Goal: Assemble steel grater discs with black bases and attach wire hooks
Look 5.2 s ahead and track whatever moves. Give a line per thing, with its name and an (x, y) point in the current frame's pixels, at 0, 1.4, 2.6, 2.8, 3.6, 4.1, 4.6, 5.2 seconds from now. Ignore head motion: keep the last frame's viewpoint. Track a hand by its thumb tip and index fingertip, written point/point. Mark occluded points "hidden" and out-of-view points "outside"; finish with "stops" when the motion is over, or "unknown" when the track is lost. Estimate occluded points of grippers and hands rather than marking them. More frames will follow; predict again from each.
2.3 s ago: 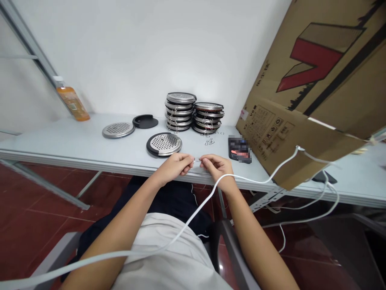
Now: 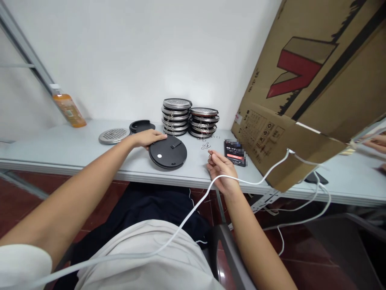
steel grater disc with black base: (168, 151) (173, 153) (179, 155) stops
small wire hook: (210, 154) (202, 163) (182, 163) (182, 163) hidden hidden hidden hidden
left hand: (169, 138)/(166, 141) (172, 151)/(181, 150) (180, 158)/(186, 157) (182, 160)/(186, 157) (182, 162)/(186, 161) stops
right hand: (212, 155)/(211, 151) (203, 160)/(203, 158) (185, 164)/(182, 165) (185, 164)/(182, 166) (184, 165)/(187, 170) stops

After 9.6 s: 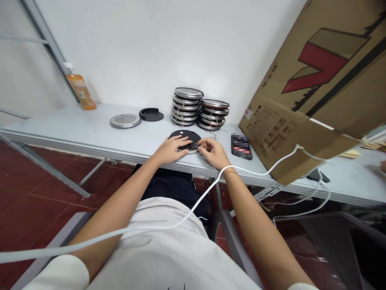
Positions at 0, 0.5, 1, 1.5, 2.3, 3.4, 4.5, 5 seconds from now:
small wire hook: (197, 147) (198, 146) (195, 147) (198, 147) (207, 143) (207, 146) (203, 148) (202, 147)
right hand: (198, 148)/(197, 144) (198, 148)/(194, 144) (194, 150)/(194, 145) (199, 145)/(195, 143) (208, 138)/(209, 139) (208, 142)/(210, 138) (202, 143)/(204, 144) (202, 144)/(202, 143)

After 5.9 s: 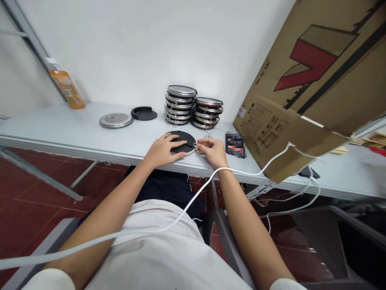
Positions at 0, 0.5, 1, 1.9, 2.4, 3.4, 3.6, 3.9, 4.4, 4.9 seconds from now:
small wire hook: (197, 147) (195, 146) (197, 144) (195, 145) (191, 148) (186, 154) stops
left hand: (186, 154)/(186, 142) (186, 154)/(186, 142) (185, 153)/(187, 143) (176, 152)/(187, 148) (175, 151)/(187, 148) (182, 156)/(186, 146) (184, 158)/(188, 145) (186, 157)/(189, 146) (183, 147)/(189, 145) (187, 156)/(188, 145)
right hand: (196, 144)/(197, 142) (194, 148)/(195, 145) (197, 145)/(197, 144) (196, 147)/(195, 146) (194, 149)/(193, 148) (188, 154)/(186, 156) (188, 155)/(186, 156) (188, 154)/(187, 156) (190, 152)/(189, 153) (189, 153)/(185, 154)

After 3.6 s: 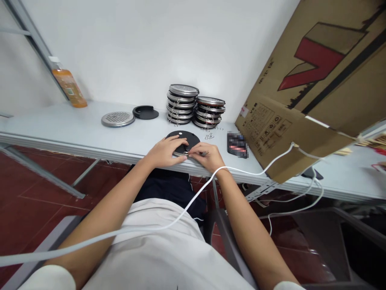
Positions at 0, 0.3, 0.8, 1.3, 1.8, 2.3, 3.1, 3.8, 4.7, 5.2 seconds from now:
left hand: (185, 158)/(189, 144) (187, 156)/(190, 145) (185, 146)/(191, 144) (188, 155)/(189, 145) stops

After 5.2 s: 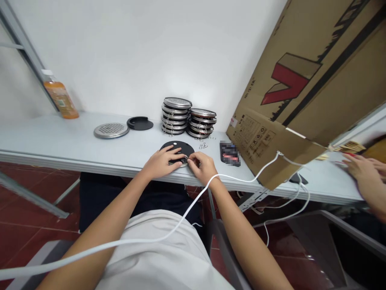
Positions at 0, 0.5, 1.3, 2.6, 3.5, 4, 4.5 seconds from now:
right hand: (189, 160)/(189, 163) (192, 156)/(191, 156) stops

